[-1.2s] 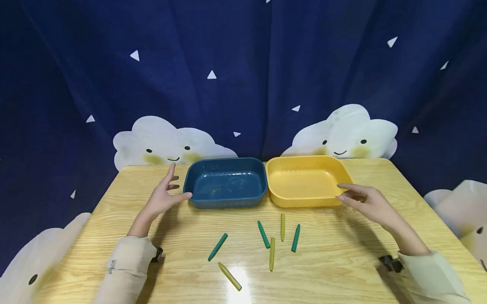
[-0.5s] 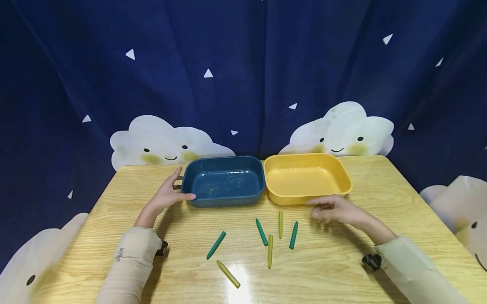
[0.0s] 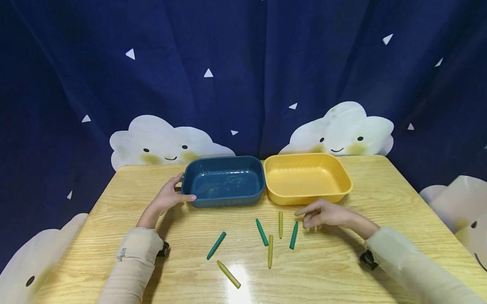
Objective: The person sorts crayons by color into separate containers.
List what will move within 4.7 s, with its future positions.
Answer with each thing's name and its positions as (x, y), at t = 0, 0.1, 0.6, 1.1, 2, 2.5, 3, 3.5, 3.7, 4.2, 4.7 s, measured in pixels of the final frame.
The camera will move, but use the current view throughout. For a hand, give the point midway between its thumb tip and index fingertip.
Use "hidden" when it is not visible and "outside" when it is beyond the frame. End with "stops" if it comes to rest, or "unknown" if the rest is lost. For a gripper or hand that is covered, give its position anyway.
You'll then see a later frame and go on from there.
green crayon: (294, 236) (294, 236) (294, 236) (292, 236) (289, 222) (286, 207) (283, 185) (272, 168) (267, 162) (255, 153) (242, 143)
right hand: (302, 220) (301, 222) (299, 225) (301, 228) (301, 214) (299, 199) (296, 178) (285, 162) (280, 157) (268, 146) (253, 135)

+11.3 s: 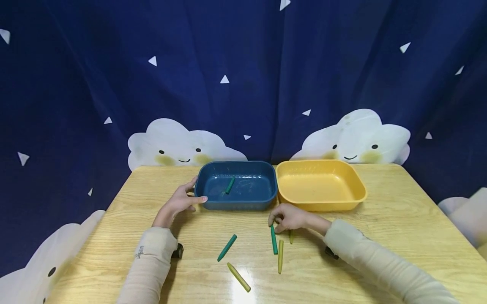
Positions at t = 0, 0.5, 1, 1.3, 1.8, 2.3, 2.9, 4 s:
green crayon: (274, 240) (266, 242) (263, 230) (264, 224) (264, 210) (264, 182) (258, 161) (235, 146)
right hand: (274, 229) (273, 232) (271, 221) (271, 216) (270, 198) (270, 168) (264, 148) (242, 136)

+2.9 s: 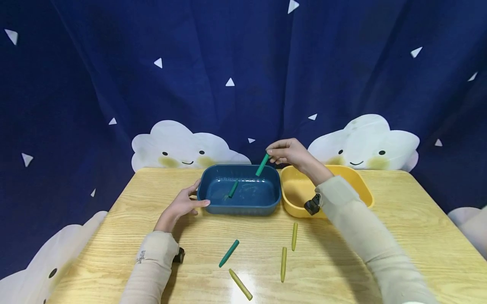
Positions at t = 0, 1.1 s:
green crayon: (263, 165) (239, 149)
right hand: (269, 152) (247, 139)

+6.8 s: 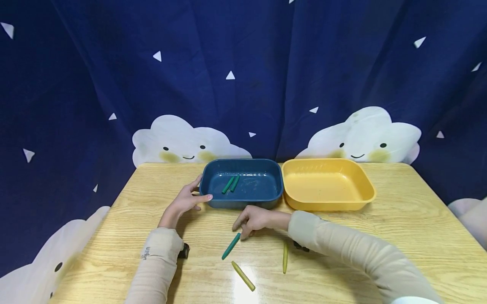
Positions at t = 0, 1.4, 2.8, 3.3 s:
green crayon: (231, 246) (233, 240) (240, 177) (237, 160)
right hand: (239, 235) (239, 226) (244, 162) (240, 148)

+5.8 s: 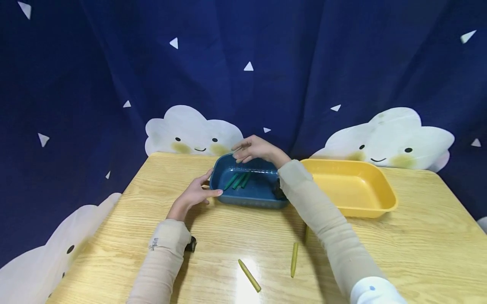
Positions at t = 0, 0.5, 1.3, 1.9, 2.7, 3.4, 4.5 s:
left hand: (220, 179) (220, 179) (220, 179) (220, 179) (217, 179) (252, 224) (250, 271)
right hand: (236, 153) (247, 153) (277, 171) (315, 181) (377, 189) (397, 186) (392, 195)

